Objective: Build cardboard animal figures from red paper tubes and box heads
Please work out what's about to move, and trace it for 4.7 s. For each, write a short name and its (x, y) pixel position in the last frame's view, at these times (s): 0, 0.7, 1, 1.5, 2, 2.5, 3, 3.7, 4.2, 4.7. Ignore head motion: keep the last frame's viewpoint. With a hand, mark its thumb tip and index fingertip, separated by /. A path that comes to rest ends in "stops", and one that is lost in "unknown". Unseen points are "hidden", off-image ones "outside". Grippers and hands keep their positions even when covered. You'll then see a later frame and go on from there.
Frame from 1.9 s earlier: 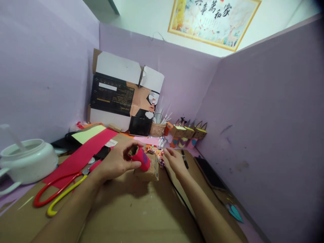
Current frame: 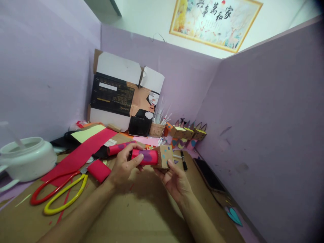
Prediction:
left hand: (145, 154)/(143, 150) (134, 148)/(139, 154) (133, 149)/(139, 155) (132, 150)/(138, 157) (131, 150)/(137, 157) (134, 152)/(138, 158) stops
right hand: (167, 160)/(164, 154) (163, 164)/(161, 158) stops

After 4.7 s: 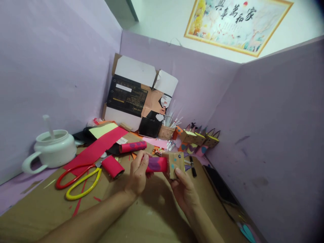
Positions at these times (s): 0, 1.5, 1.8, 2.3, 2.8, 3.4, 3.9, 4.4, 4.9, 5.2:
cardboard animal figure with red tube body and purple ears: (167, 165) (170, 164) (168, 166) (168, 165) (173, 173) (155, 151) (160, 158) (161, 159) (160, 159) (158, 157)
left hand: (148, 153)/(151, 159) (160, 175)/(164, 157) (161, 175)/(163, 161) (161, 175)/(163, 160) (161, 167)/(161, 151) (156, 151)/(152, 140) (162, 160)/(158, 145) (163, 163)/(160, 148) (164, 162)/(159, 147) (160, 158)/(157, 144)
right hand: (175, 167)/(173, 160) (178, 165)/(174, 160) (175, 166)/(170, 162) (175, 166)/(171, 161) (181, 172)/(180, 150) (158, 176)/(165, 152) (152, 180)/(154, 171) (149, 187)/(157, 182) (148, 185)/(156, 180) (145, 189)/(149, 169)

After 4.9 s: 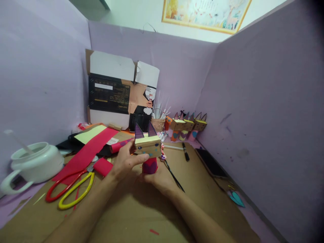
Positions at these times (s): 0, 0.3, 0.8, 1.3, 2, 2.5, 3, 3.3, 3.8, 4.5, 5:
cardboard animal figure with red tube body and purple ears: (148, 152) (145, 150) (148, 145) (152, 149) (154, 152) stops
left hand: (150, 154)/(146, 140) (146, 151)/(143, 138) (148, 142)/(146, 131) (153, 149)/(149, 135) (154, 154)/(152, 142) stops
right hand: (141, 179)/(147, 172) (136, 183)/(140, 164) (142, 177)/(145, 152) (141, 177)/(141, 162) (141, 175)/(146, 171) stops

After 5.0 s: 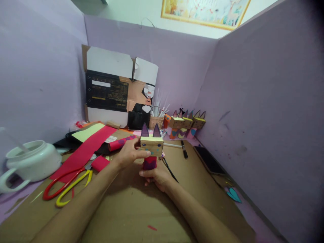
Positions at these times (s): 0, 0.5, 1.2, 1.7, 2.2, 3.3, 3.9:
cardboard animal figure with red tube body and purple ears: (151, 151) (151, 150) (132, 148) (135, 153) (137, 158) stops
left hand: (151, 153)/(151, 141) (152, 153)/(150, 142) (133, 141)/(130, 135) unknown
right hand: (139, 174)/(144, 168) (139, 174)/(144, 168) (165, 150)/(162, 148) (175, 144)/(174, 148) (161, 153)/(157, 148) (155, 156)/(153, 151) (164, 148)/(158, 147)

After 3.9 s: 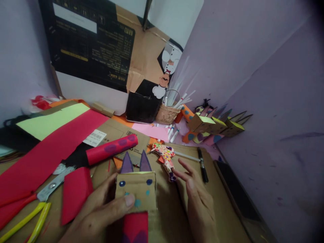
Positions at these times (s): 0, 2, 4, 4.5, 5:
colorful patterned hot glue gun: (165, 154) (192, 157) hidden hidden hidden
left hand: (135, 188)/(136, 169) (136, 196)/(129, 163) (134, 191)/(123, 168) (134, 193)/(122, 169) (130, 189)/(128, 166)
right hand: (185, 181)/(172, 171) (181, 173)/(178, 168) unknown

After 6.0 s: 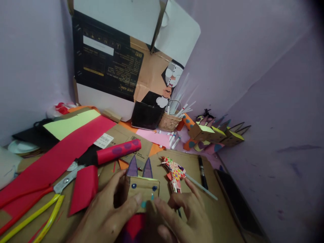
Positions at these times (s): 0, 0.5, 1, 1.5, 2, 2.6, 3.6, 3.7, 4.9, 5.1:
cardboard animal figure with red tube body and purple ears: (140, 206) (139, 205) (139, 206) (139, 206) (139, 207) (140, 208) (144, 228) (143, 229) stops
left hand: (136, 189)/(133, 169) (137, 193)/(134, 169) (138, 192)/(136, 170) (136, 193)/(133, 169) (138, 193)/(135, 170) (138, 195)/(136, 170) (143, 212)/(141, 179) (143, 213)/(141, 179) (145, 214)/(142, 180) (144, 215)/(143, 179)
right hand: (164, 220)/(158, 199) (162, 218)/(153, 194) (168, 214)/(157, 188) (162, 221)/(152, 197) (170, 217)/(161, 200) (165, 220)/(156, 196) (170, 218)/(178, 185) (170, 219)/(179, 185) (168, 221)/(176, 184) (168, 220)/(175, 185)

